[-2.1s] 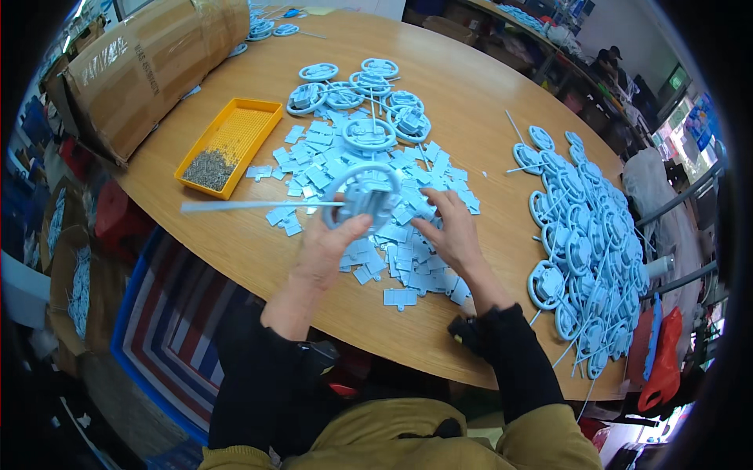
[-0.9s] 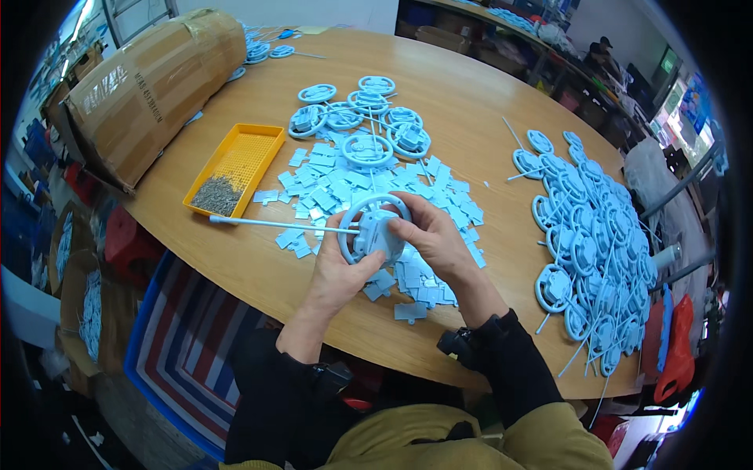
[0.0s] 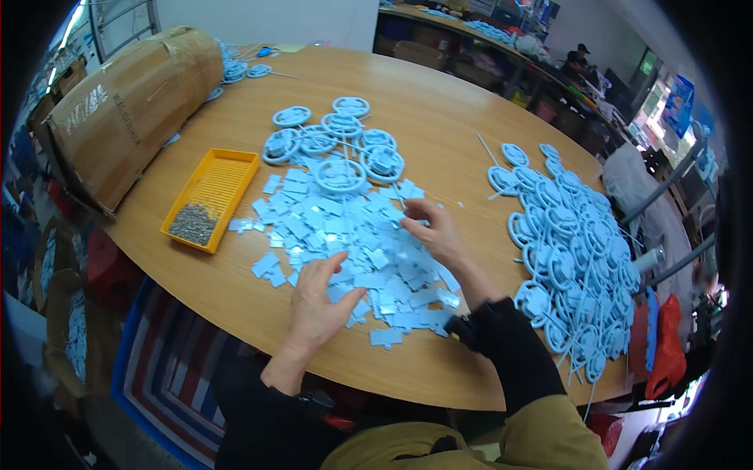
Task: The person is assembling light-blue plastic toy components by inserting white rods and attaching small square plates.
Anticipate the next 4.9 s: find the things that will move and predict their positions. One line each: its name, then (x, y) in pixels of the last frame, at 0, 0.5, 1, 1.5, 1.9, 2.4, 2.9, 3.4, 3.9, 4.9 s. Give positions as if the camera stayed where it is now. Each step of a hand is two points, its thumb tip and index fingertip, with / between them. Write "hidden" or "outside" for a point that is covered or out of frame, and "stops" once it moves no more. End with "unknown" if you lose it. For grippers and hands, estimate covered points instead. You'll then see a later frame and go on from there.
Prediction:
blue toy steering wheel with rod: (340, 175) (352, 184) (322, 260) (329, 256) (319, 254) (345, 268) hidden hidden hidden hidden
blue toy steering wheel with rod: (382, 163) (382, 163) (382, 163) (382, 163) (382, 163) (382, 163) (382, 163) (399, 182) (253, 258) (288, 267)
small blue plate: hidden hidden (419, 257) (351, 265) (335, 259) (349, 279) hidden hidden hidden hidden
left hand: (354, 292)/(340, 255) (322, 255)/(281, 218) (326, 263)/(316, 242) (330, 263)/(324, 244) (329, 269)/(313, 240) (353, 287)/(335, 250) (334, 281)/(312, 245) (337, 267)/(321, 244) (272, 261)/(263, 239) (296, 261)/(300, 245)
right hand: (404, 220)/(405, 203) (372, 194)/(365, 184) (418, 263)/(425, 249) (361, 260)/(358, 262) (353, 257)/(352, 257) (377, 271)/(375, 256) (440, 208)/(443, 192) (398, 202)/(400, 170) (345, 263)/(341, 218) (333, 271)/(309, 260)

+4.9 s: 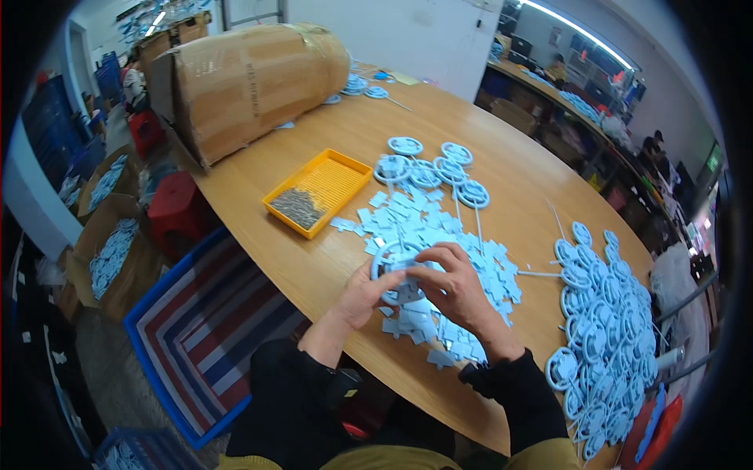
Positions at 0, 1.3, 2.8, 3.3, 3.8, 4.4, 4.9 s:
blue toy steering wheel with rod: hidden hidden hidden (443, 210) (453, 332) (448, 266) (403, 289)
blue toy steering wheel with rod: hidden hidden hidden (437, 177) (466, 245) stops
blue toy steering wheel with rod: hidden hidden hidden (462, 189) (487, 237) stops
left hand: (400, 270)/(404, 259) (390, 292)/(390, 275) (343, 364)/(332, 340) (354, 368)/(343, 350) (439, 360)/(429, 285) (425, 327)/(404, 280) (410, 297)/(408, 277)
right hand: (427, 289)/(415, 273) (545, 324)/(549, 309) (441, 197)/(447, 197) (471, 183)/(469, 183) (508, 287)/(507, 287) (492, 272)/(490, 273) (493, 274)/(479, 263)

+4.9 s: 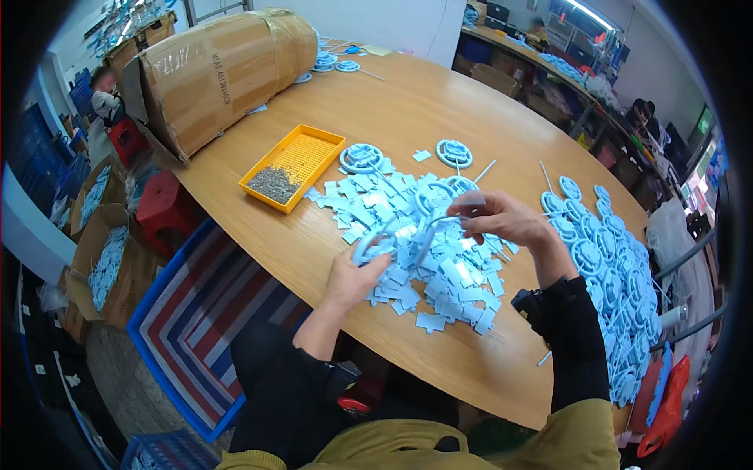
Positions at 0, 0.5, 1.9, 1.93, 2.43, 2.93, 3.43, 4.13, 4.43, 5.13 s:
blue toy steering wheel with rod: (375, 247) (225, 192) (411, 296) (412, 294) (456, 289) (604, 288) hidden hidden hidden hidden
blue toy steering wheel with rod: (426, 241) hidden (435, 246) (435, 246) (435, 246) (440, 244) (438, 245) (453, 252) (459, 261) (619, 247)
small blue plate: hidden hidden (417, 304) (418, 302) (456, 302) hidden hidden hidden hidden hidden
small blue plate: hidden hidden hidden hidden hidden hidden (484, 305) (459, 261) (467, 267) hidden
left hand: (385, 255)/(381, 236) (223, 189)/(231, 175) (410, 303)/(408, 265) (408, 304)/(408, 265) (457, 308)/(449, 271) (444, 269)/(444, 220) (434, 257)/(418, 220) (457, 263)/(445, 240) (466, 275)/(455, 250) (440, 204)/(438, 183)
right hand: (467, 223)/(452, 213) (481, 252)/(484, 234) (436, 315)/(436, 291) (436, 314)/(437, 288) (472, 294)/(464, 282) (561, 307)/(557, 293) (487, 307)/(491, 295) (474, 264)/(477, 259) (481, 267)/(479, 254) (463, 293)/(471, 272)

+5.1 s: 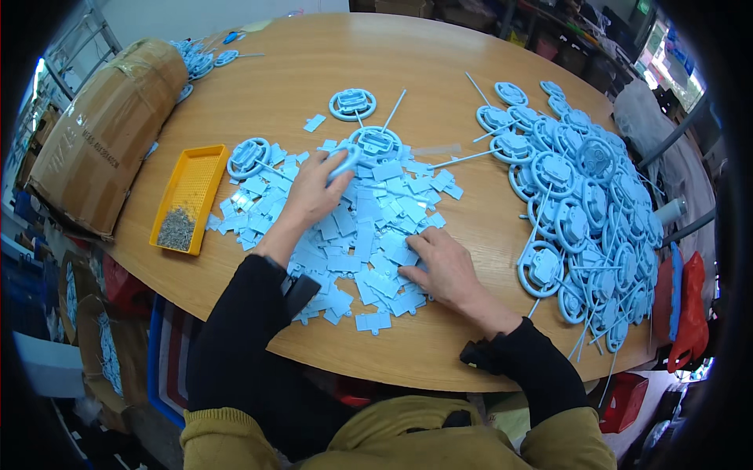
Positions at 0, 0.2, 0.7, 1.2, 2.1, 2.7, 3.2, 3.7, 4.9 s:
blue toy steering wheel with rod: (340, 162) (330, 190) (360, 245) (371, 244) (382, 251) (443, 224) (486, 203) stops
blue toy steering wheel with rod: (248, 157) (248, 157) (248, 157) (248, 157) (248, 157) (256, 156) (246, 133) (350, 202) (567, 174)
small blue plate: (401, 251) (403, 248) (377, 252) (377, 256) (384, 263) hidden hidden hidden hidden
small blue plate: hidden hidden hidden hidden hidden (391, 174) (419, 167) (370, 210) hidden
left hand: (349, 177)/(342, 152) (313, 176)/(331, 172) (367, 254)/(366, 222) (374, 263)/(367, 230) (382, 270)/(367, 234) (263, 169)/(252, 131) (248, 133)/(249, 123) (338, 200)/(335, 191) (453, 281)/(457, 226)
right hand: (411, 270)/(414, 243) (414, 256)/(414, 243) (401, 258)/(388, 244) (394, 252)/(394, 228) (403, 261)/(406, 244) (401, 181)/(392, 160) (423, 176)/(425, 173) (383, 214)/(384, 218) (532, 196)/(520, 186)

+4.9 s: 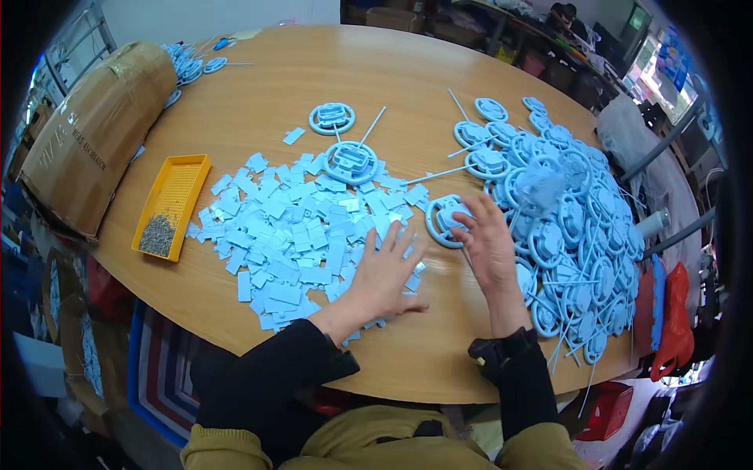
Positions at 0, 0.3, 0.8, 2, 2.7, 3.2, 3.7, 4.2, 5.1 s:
blue toy steering wheel with rod: (351, 162) (351, 162) (358, 167) (395, 211) hidden hidden hidden hidden hidden
blue toy steering wheel with rod: (332, 117) (332, 117) (332, 117) (332, 117) (337, 122) (261, 99) (319, 239) (314, 253) (360, 279)
small blue plate: hidden (407, 199) (390, 202) (398, 221) hidden hidden hidden hidden hidden
small blue plate: hidden hidden hidden hidden (387, 193) (392, 215) (336, 245) (327, 260) (369, 289)
left hand: (421, 296)/(424, 241) (375, 244)/(372, 214) (362, 162)/(349, 151) (388, 235)/(367, 197) (338, 136)/(336, 103) (276, 100)/(264, 86) (299, 232)/(307, 223) (317, 271)/(299, 249) (370, 293)/(345, 263)
right hand: (501, 211)/(489, 201) (419, 207)/(415, 196) (396, 208)/(390, 202) (425, 217)/(425, 206) (395, 211)/(389, 202) (396, 219)/(398, 216) (348, 246)/(348, 249) (345, 264)/(351, 257) (390, 282)/(379, 270)

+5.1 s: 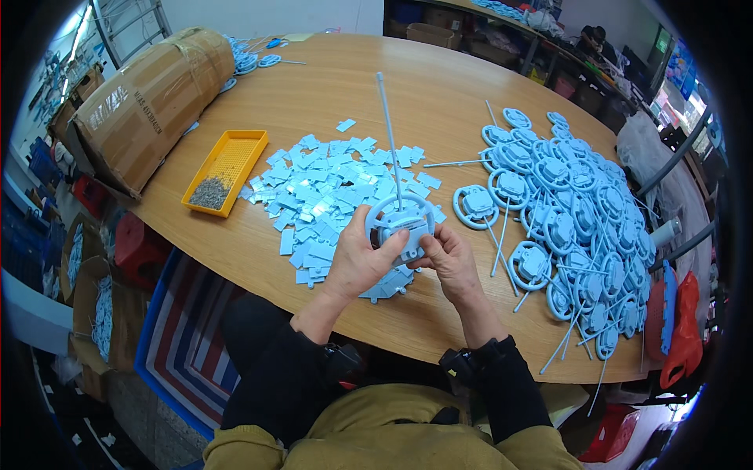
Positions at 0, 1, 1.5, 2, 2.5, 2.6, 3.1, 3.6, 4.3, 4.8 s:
pile of small blue plates: (335, 206) (338, 203) (303, 158) (298, 167) stops
pile of blue toy steering wheels: (571, 221) (571, 221) (571, 221) (571, 221) (566, 227) (564, 228) (564, 229) (587, 228) (619, 231) (619, 231)
left hand: (408, 237)/(389, 215) (378, 290)/(393, 263) (307, 210)/(322, 186) (364, 241)/(376, 203) (480, 300)/(516, 268) (524, 326)/(558, 300) (579, 346)/(606, 326) (576, 332)/(598, 313) (575, 347)/(596, 324) (609, 386)/(624, 370)
right hand: (424, 234)/(415, 230) (395, 220)/(410, 175) (334, 158)/(348, 127) (443, 176)/(458, 144) (648, 284)/(653, 285) (650, 279)/(655, 281) (647, 260)/(645, 263) (627, 244)/(628, 240) (646, 290)/(651, 288) (635, 331)/(647, 320)

